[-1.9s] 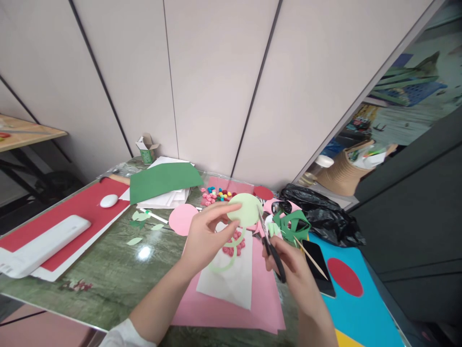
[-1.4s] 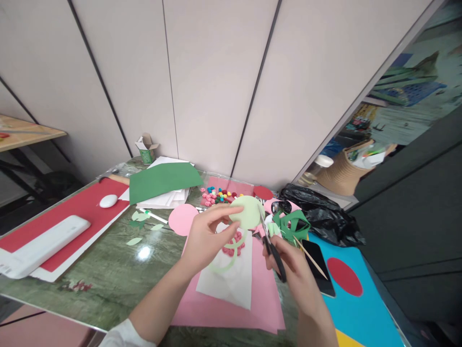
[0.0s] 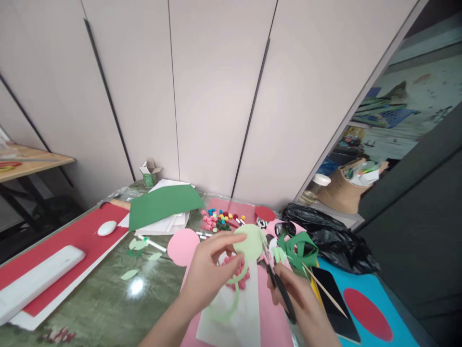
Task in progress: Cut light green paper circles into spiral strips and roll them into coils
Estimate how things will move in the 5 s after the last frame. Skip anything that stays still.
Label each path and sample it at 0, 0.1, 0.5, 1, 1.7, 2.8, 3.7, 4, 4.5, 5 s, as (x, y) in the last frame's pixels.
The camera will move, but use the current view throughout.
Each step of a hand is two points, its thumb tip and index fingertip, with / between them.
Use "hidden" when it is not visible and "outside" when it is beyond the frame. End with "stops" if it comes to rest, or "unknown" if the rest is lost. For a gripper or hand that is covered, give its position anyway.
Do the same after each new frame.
light green paper circle: (249, 242) (249, 241) (249, 247) (250, 258) (253, 248) (250, 248) (247, 244) (249, 246) (248, 244) (246, 243)
black-handled scissors: (274, 276) (274, 274) (277, 281) (284, 289) (284, 284) (282, 282) (278, 283) (275, 281) stops
left hand: (239, 254)/(246, 238) (239, 255)/(247, 238) (237, 261)/(247, 246) (237, 269)/(249, 252) (247, 261)/(253, 244) (240, 261)/(252, 246) (244, 255)/(246, 240) (244, 257)/(248, 242) (241, 255)/(247, 240) (238, 253)/(246, 246)
right hand: (271, 278)/(278, 298) (271, 279)/(276, 295) (278, 293)/(288, 311) (290, 303)/(304, 321) (283, 290)/(291, 310) (284, 295)/(295, 310) (275, 289)/(282, 306) (271, 287)/(279, 303) (272, 288)/(281, 310) (276, 291)/(280, 308)

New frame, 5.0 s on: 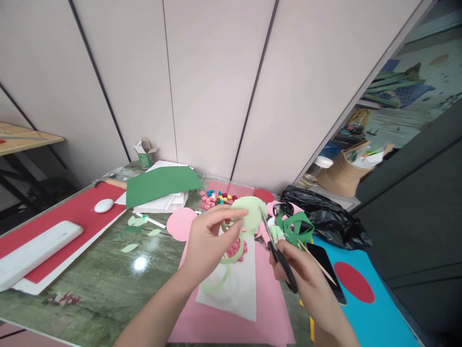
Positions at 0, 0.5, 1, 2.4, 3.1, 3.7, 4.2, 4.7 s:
left hand: (239, 222)/(248, 216) (244, 221)/(246, 206) (246, 225)/(251, 212) (244, 221)/(249, 209) (245, 227)/(252, 216) (240, 220)/(248, 214) (247, 224)/(252, 214) (245, 226)/(253, 219)
right hand: (276, 259)/(280, 274) (273, 253)/(282, 272) (275, 245)/(274, 261) (275, 250)/(282, 268) (278, 249)/(288, 270) (280, 253)/(290, 272) (277, 252)/(281, 268) (276, 254)/(283, 270)

